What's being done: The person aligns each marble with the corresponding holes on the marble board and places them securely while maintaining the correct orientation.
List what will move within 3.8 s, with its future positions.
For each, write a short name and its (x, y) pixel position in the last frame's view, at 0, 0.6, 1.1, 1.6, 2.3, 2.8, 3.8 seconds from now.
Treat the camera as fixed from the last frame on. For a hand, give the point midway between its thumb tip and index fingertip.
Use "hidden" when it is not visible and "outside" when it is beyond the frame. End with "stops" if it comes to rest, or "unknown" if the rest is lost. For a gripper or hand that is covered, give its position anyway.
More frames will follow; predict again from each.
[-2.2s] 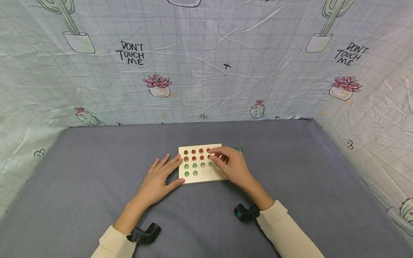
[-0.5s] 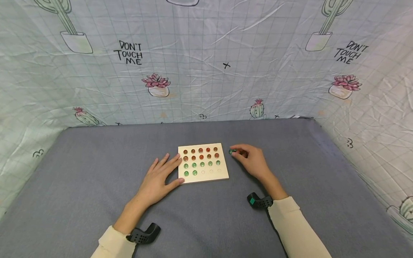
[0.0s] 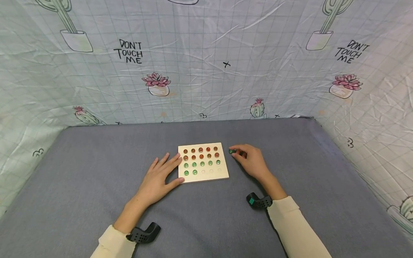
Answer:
green glass marble: (230, 151) (231, 151) (231, 151) (231, 153) (231, 150) (231, 148) (216, 158)
right hand: (230, 152) (229, 153) (229, 152) (229, 154) (229, 152) (227, 149) (214, 161)

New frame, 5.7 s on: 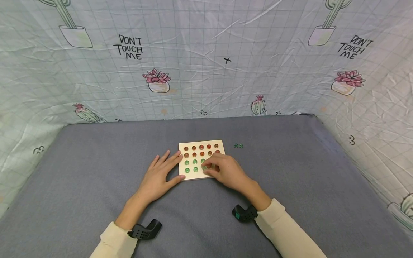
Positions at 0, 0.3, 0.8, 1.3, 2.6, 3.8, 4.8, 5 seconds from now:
right hand: (201, 170) (201, 170) (202, 170) (202, 170) (218, 154) (241, 144) (240, 148) (240, 148)

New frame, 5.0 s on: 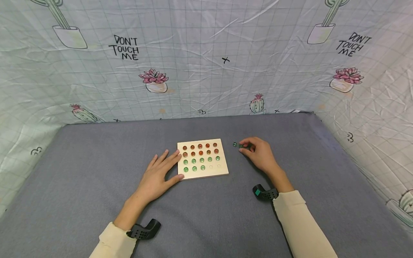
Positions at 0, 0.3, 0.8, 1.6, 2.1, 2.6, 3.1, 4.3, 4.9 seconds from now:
green glass marble: (240, 145) (240, 145) (241, 147) (241, 147) (241, 147) (240, 145) (233, 145) (214, 164) (211, 166)
right hand: (239, 147) (239, 148) (239, 148) (239, 148) (239, 149) (239, 146) (231, 146) (211, 166) (209, 168)

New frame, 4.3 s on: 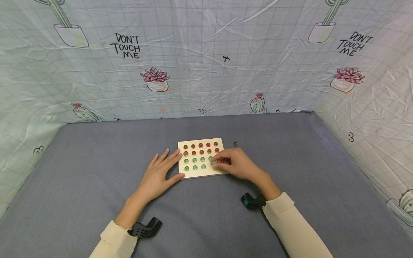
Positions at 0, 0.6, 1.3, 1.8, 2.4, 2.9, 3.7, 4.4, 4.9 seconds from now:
right hand: (211, 165) (209, 167) (209, 166) (209, 166) (214, 158) (224, 148) (237, 142) (235, 146) (235, 148)

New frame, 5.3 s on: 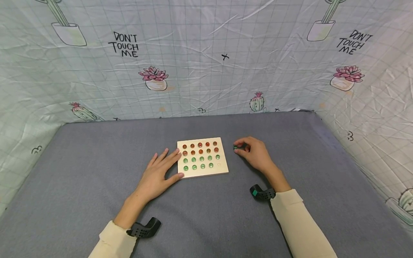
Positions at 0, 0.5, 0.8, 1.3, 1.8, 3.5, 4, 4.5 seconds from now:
green glass marble: (236, 147) (235, 147) (235, 148) (233, 146) (228, 150) (219, 164) stops
right hand: (234, 148) (233, 149) (233, 149) (231, 148) (226, 152) (217, 166) stops

